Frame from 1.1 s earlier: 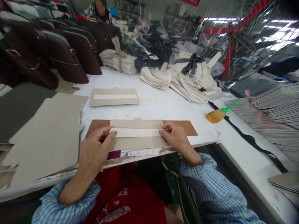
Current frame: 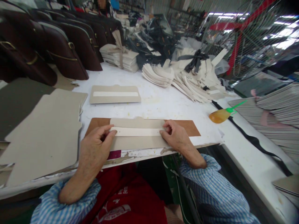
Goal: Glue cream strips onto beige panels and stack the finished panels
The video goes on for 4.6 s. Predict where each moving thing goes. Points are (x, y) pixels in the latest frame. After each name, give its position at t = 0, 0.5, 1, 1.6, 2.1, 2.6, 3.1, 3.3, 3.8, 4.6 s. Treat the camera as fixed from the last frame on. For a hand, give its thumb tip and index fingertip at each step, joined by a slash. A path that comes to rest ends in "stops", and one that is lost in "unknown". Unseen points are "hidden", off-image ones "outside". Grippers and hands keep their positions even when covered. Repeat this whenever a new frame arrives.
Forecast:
beige panel: (138, 133) (138, 133) (138, 133) (138, 133) (138, 133) (138, 133) (138, 134) (138, 134) (138, 135) (115, 94)
cream strip: (138, 132) (136, 132) (136, 133) (136, 133) (138, 133) (137, 133) (137, 134) (137, 135) (132, 135) (112, 91)
left hand: (114, 131)/(113, 127) (115, 137)/(118, 137) (114, 133)/(115, 131) (115, 134)/(113, 128) (124, 142)/(126, 134) (132, 151)/(127, 135) (115, 144)/(115, 140) (113, 143)/(112, 135) (111, 144)/(112, 134) (102, 147)/(104, 139)
right hand: (163, 131)/(164, 128) (162, 132)/(164, 133) (162, 132)/(164, 135) (163, 133)/(164, 135) (163, 131)/(162, 134) (166, 142)/(153, 132) (168, 134)/(165, 129) (163, 134)/(166, 126) (158, 130)/(158, 121) (129, 94)/(133, 90)

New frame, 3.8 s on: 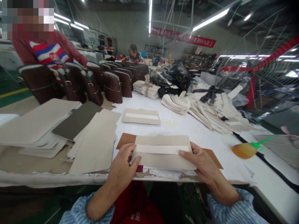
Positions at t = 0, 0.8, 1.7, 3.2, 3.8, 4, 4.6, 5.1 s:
beige panel: (163, 151) (143, 115) (140, 117) (142, 115) stops
cream strip: (162, 149) (143, 114) (140, 116) (142, 114) stops
beige panel: (98, 139) (98, 139) (98, 139) (98, 139) (98, 139) (98, 139) (102, 144) (126, 139)
left hand: (137, 156)/(137, 148) (132, 157)/(134, 150) (136, 160)/(140, 155) (139, 162)/(143, 160) (140, 164)/(144, 163) (125, 160)/(126, 157) (92, 152)/(83, 143) (118, 150)/(115, 144)
right hand: (179, 151)/(178, 143) (152, 117)/(155, 113) (142, 126)/(143, 112) (147, 124)/(149, 114) (144, 124)/(144, 114) (140, 139)/(135, 131) (129, 159)/(124, 155) (134, 155)/(128, 155)

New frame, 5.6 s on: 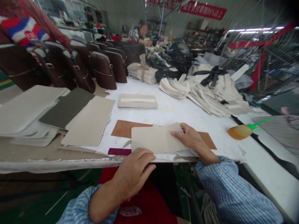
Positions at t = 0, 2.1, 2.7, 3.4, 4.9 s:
glue bottle with green nozzle: (241, 131) (243, 130) (211, 137) (206, 134) (203, 127)
left hand: (153, 166)/(156, 163) (154, 152)/(152, 143) stops
right hand: (173, 132)/(175, 130) (234, 127)/(244, 128) (216, 140)/(213, 132) (201, 140)/(209, 134) (198, 133)/(202, 129)

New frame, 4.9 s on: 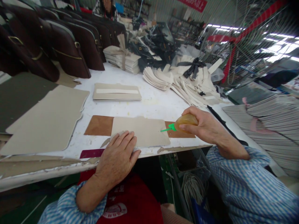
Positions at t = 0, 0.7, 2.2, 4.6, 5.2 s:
glue bottle with green nozzle: (185, 123) (183, 121) (145, 123) (213, 120) (214, 119)
left hand: (138, 149)/(136, 138) (138, 149)/(136, 138) (139, 153)/(137, 145) (132, 153)/(135, 146) unknown
right hand: (179, 126)/(183, 120) (178, 124)/(182, 119) (141, 127)/(145, 118) (213, 118)/(216, 119) (166, 84)/(165, 85)

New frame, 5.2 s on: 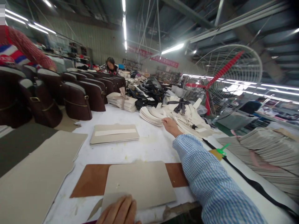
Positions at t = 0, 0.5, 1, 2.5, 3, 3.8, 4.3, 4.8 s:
cream strip: hidden hidden (156, 114) (140, 183) (139, 182) (138, 181) (144, 186) (143, 183)
right hand: (163, 122)/(162, 122) (157, 123)/(159, 122) (164, 116)/(163, 118) (165, 176)/(166, 171) (165, 175)/(166, 170) (165, 176)/(166, 173) (166, 177)/(168, 180) (166, 178)/(170, 182)

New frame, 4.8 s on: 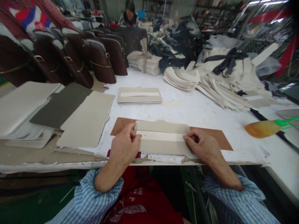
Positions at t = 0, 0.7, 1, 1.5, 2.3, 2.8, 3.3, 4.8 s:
beige panel: (163, 138) (163, 138) (163, 138) (163, 138) (163, 138) (163, 137) (164, 138) (140, 96)
cream strip: (162, 136) (163, 136) (163, 136) (163, 136) (162, 136) (163, 135) (164, 136) (141, 95)
left hand: (138, 135)/(136, 125) (137, 135)/(136, 124) (137, 135)/(136, 124) (138, 135)/(138, 125) (155, 152)/(152, 136) (145, 149)/(144, 139) (144, 149)/(143, 139) (138, 148)/(137, 135)
right hand: (186, 136)/(189, 141) (186, 137)/(189, 141) (186, 137)/(189, 141) (185, 137)/(187, 140) (186, 149)/(171, 135) (199, 141)/(191, 135) (194, 137)/(199, 129) (155, 93)/(158, 92)

